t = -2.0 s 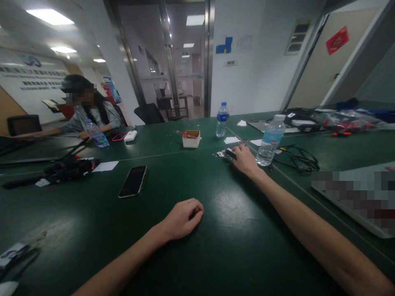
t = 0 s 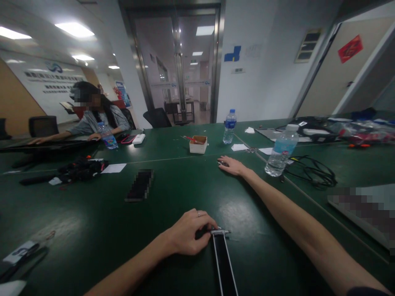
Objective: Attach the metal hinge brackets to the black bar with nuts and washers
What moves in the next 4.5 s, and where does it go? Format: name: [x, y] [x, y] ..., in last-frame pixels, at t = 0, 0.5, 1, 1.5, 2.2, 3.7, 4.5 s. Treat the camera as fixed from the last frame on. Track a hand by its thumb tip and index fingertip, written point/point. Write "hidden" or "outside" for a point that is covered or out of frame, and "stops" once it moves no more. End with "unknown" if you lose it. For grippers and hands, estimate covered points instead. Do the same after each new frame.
black bar with silver frame: [223, 262] [225, 266] stops
metal hinge bracket: [225, 176] [220, 201] stops
metal hinge bracket: [231, 173] [225, 194] [227, 196] [233, 205] [242, 190] hidden [247, 193]
small metal washer: hidden [247, 219] [247, 219] [247, 219] [247, 219] hidden [230, 227]
bunch of small nuts and washers: hidden [222, 192] [224, 193] [226, 198] [239, 200] stops
right hand: [219, 166]/[219, 159] [220, 183]/[214, 174] [214, 177]/[209, 171] [230, 214]/[223, 197] [245, 190]/[243, 193] [235, 209]/[240, 211] [236, 233]/[237, 234]

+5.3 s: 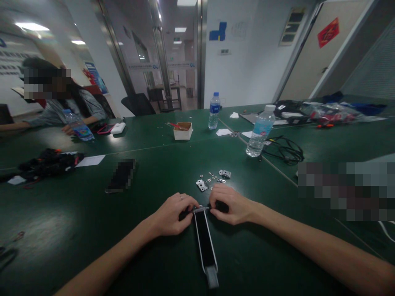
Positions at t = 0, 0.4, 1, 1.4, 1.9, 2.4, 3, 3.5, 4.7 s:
right hand: [214, 211]/[215, 211] [214, 211]/[214, 210] [209, 212]/[207, 207] [215, 189]/[211, 186] [216, 199]/[216, 200] [216, 207]/[213, 208] [215, 209]/[210, 210] [214, 210]/[209, 210] [209, 211]/[207, 207]

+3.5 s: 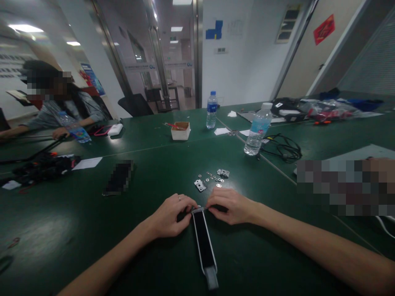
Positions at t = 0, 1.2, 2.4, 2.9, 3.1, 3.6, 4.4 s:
right hand: [212, 210]/[207, 211] [207, 212]/[205, 207] [217, 185]/[217, 185] [218, 183]/[217, 185] [215, 191]/[209, 191] [214, 208]/[208, 209] [213, 209]/[207, 208]

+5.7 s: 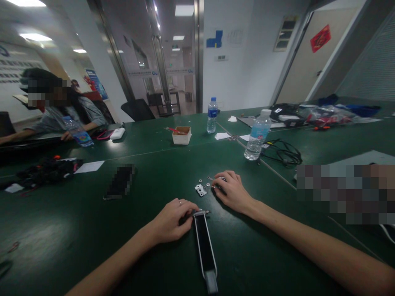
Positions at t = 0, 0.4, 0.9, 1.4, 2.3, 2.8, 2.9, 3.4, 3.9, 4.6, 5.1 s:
right hand: [216, 188]/[213, 186] [216, 190]/[216, 190] [216, 192]/[216, 193] [216, 193]/[216, 194] [219, 201]/[218, 200] [216, 213]/[213, 215] [216, 214]/[212, 215] [217, 215]/[211, 214] [213, 215]/[210, 213] [212, 194]/[210, 188] [215, 188]/[214, 185]

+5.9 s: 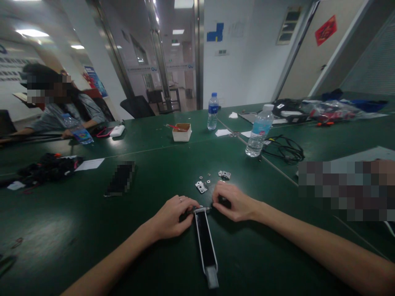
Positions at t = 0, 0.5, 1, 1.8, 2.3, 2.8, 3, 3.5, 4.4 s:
right hand: [217, 206]/[217, 206] [215, 211]/[215, 211] [214, 211]/[211, 211] [212, 207]/[209, 203] [227, 194]/[222, 194] [225, 193]/[221, 192] [226, 194]/[223, 193] [227, 195]/[226, 195] [230, 201]/[229, 200]

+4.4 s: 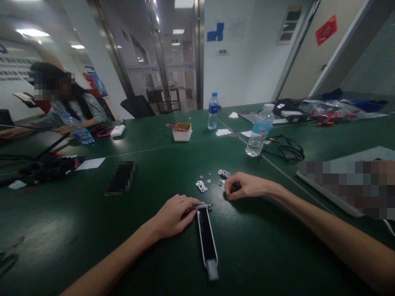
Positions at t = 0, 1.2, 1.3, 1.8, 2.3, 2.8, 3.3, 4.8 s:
left hand: [194, 213]/[202, 206] [194, 213]/[202, 206] [194, 213]/[202, 206] [194, 213]/[202, 207] [197, 218]/[199, 209] [201, 224]/[197, 223] [200, 223]/[197, 220] [195, 220]/[196, 219]
right hand: [230, 200]/[229, 199] [227, 203]/[227, 201] [226, 203]/[227, 201] [216, 198]/[215, 199] [207, 212]/[202, 211] [202, 228]/[196, 227] [202, 223]/[197, 223] [202, 220]/[199, 221]

